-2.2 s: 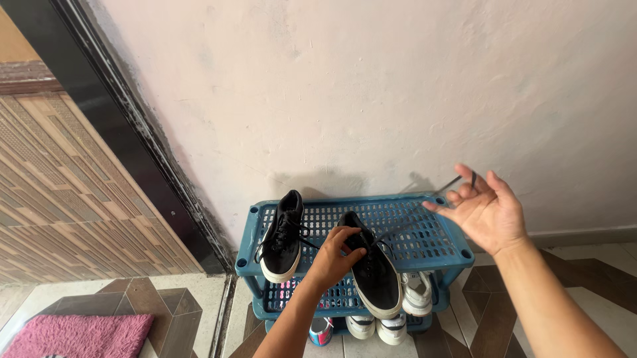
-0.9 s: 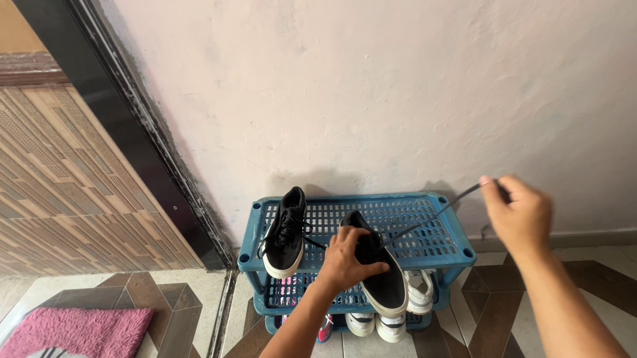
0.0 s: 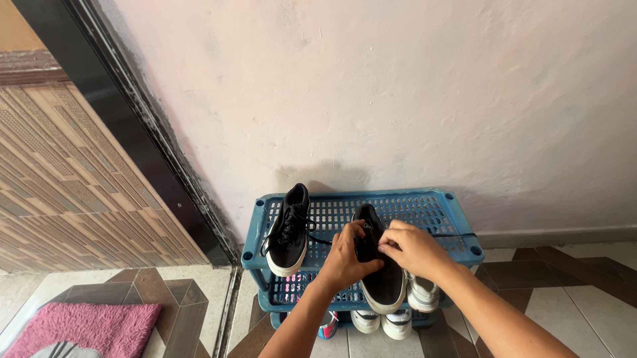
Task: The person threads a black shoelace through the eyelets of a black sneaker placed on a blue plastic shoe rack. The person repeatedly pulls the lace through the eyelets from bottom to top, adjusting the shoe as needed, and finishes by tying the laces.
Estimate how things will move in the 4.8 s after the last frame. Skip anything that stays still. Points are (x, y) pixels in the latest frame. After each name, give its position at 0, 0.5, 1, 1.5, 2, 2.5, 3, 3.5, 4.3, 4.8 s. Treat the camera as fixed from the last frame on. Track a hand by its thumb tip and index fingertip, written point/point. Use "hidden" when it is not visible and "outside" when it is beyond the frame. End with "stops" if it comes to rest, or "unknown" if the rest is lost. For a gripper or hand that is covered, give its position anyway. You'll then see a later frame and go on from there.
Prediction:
black sneaker with white sole: (378, 259) (369, 248) (367, 245) (371, 243) stops
black shoelace: (438, 236) (374, 226) (400, 230) (412, 195) (440, 176) (454, 219) (452, 223) (443, 233) (419, 215) (397, 202)
left hand: (379, 266)/(360, 226) (369, 249)/(349, 216) (367, 250)/(348, 220) (369, 248)/(349, 218) (368, 244)/(349, 217) (369, 247)/(353, 222) (371, 246)/(354, 223) (371, 245)/(352, 222) (370, 241)/(355, 222) (372, 246)/(353, 219)
right hand: (381, 249)/(384, 247) (377, 231)/(370, 233) (425, 183)/(409, 184) (456, 181)/(438, 175) (492, 162)/(474, 163) (479, 175)/(469, 177) (383, 238)/(384, 219) (380, 217)/(379, 220) (374, 238)/(374, 233) (376, 225)/(371, 230)

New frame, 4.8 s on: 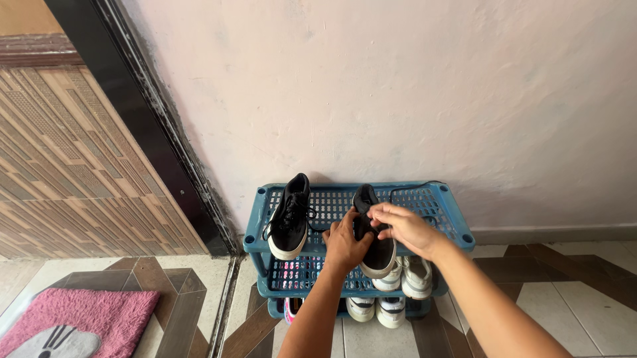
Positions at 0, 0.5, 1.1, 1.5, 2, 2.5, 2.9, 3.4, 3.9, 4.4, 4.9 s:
black shoelace: (396, 193) (398, 203) (396, 200) (406, 209) (401, 215) (441, 194) (505, 170) (429, 216) (417, 220) (417, 221) (387, 225)
left hand: (371, 235)/(354, 210) (371, 236)/(354, 214) (371, 236)/(353, 213) (369, 237)/(352, 214) (367, 237)/(351, 215) (369, 235)/(352, 214) (369, 237)/(353, 215) (360, 232)/(354, 215) stops
right hand: (376, 214)/(371, 219) (369, 231)/(372, 232) (405, 219)/(389, 206) (431, 215)/(415, 215) (429, 217)/(413, 200) (519, 151)/(494, 150) (517, 160)/(507, 154) (386, 230)/(387, 225) (370, 233)/(371, 230) (370, 234)/(372, 234) (374, 224)/(380, 237)

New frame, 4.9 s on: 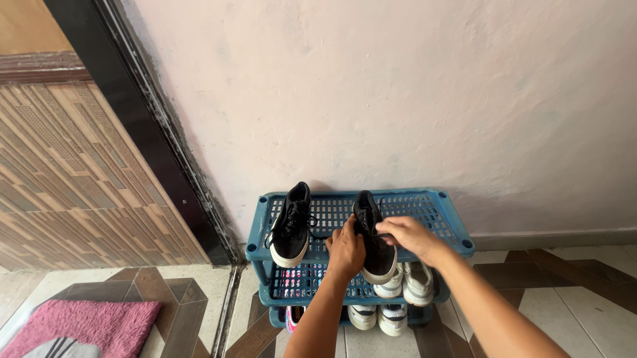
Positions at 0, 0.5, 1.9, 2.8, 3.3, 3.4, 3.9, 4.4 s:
black shoelace: (390, 229) (399, 225) (413, 237) (456, 209) (411, 230) (415, 204) (395, 208) (400, 214)
right hand: (378, 228)/(383, 241) (396, 210)/(390, 219) (437, 230)/(440, 210) (432, 170)/(431, 178) (389, 223)/(423, 240) (385, 209)/(396, 207) (376, 240)/(377, 235) (377, 247)/(380, 241)

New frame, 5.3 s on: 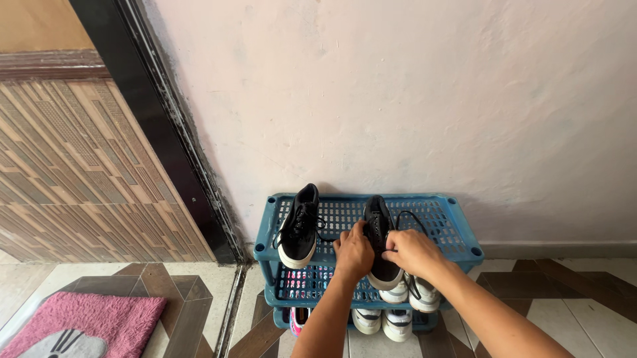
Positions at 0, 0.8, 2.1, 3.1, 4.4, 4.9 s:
black shoelace: (406, 218) (416, 228) (406, 241) (455, 243) (518, 142) (431, 191)
left hand: (365, 239)/(362, 222) (364, 238)/(360, 222) (364, 238)/(361, 222) (363, 238)/(361, 223) (393, 254)/(385, 249) (441, 115)/(447, 136)
right hand: (386, 256)/(392, 251) (454, 204)/(419, 197) (386, 218)/(387, 220) (383, 257)/(387, 254) outside/(613, 56) (405, 223)/(409, 199)

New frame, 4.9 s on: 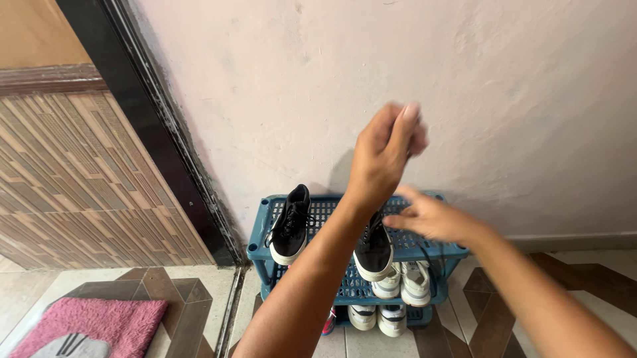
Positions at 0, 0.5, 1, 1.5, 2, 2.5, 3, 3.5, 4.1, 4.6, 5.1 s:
black shoelace: (406, 184) (323, 181) (388, 221) (371, 242) (371, 248) (371, 248) (377, 247) (372, 240) stops
left hand: (408, 113)/(416, 132) (261, 114)/(278, 127) (171, 196)/(182, 209) (91, 231)/(103, 242) (150, 207)/(171, 211) (371, 257)/(359, 243) (367, 256)/(365, 243) (369, 256)/(372, 244) (370, 250)/(376, 241) (369, 252)/(369, 238) (369, 252)/(368, 238)
right hand: (389, 216)/(393, 194) (454, 205)/(444, 197) (560, 220)/(580, 243) outside/(633, 236) (602, 193)/(594, 199) (399, 244)/(397, 238) (382, 251)/(384, 248) (384, 249)/(387, 248) (383, 253)/(386, 251) stops

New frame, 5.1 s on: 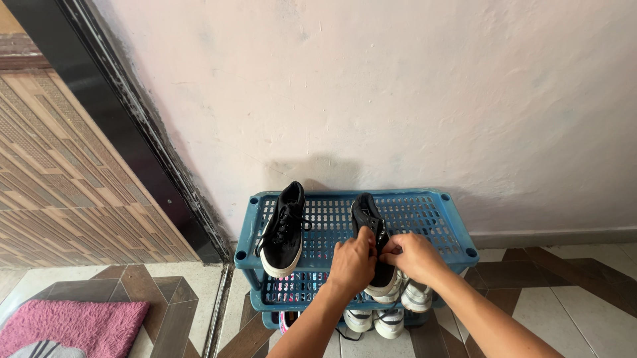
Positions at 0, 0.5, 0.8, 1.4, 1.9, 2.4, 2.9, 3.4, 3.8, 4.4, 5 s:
black shoelace: (381, 253) (382, 251) (380, 246) (375, 227) (374, 218) (371, 218) (371, 216) (368, 215) (364, 215) (319, 196) (310, 223)
left hand: (372, 256)/(370, 242) (370, 258)/(370, 246) (364, 258)/(369, 244) (370, 232)/(363, 218) (368, 227)/(362, 216) (364, 228)/(360, 214) (364, 227)/(361, 215) (364, 220)/(361, 214) (361, 217)/(358, 215) (269, 188)/(270, 185) (299, 205)/(287, 201)
right hand: (385, 260)/(386, 256) (384, 260)/(384, 256) (382, 259)/(380, 239) (381, 233)/(384, 228) (382, 223)/(383, 221) (374, 219)/(377, 216) (374, 219)/(376, 216) (373, 219)/(374, 215) (371, 223)/(368, 206) (377, 222)/(369, 217) (381, 242)/(397, 244)

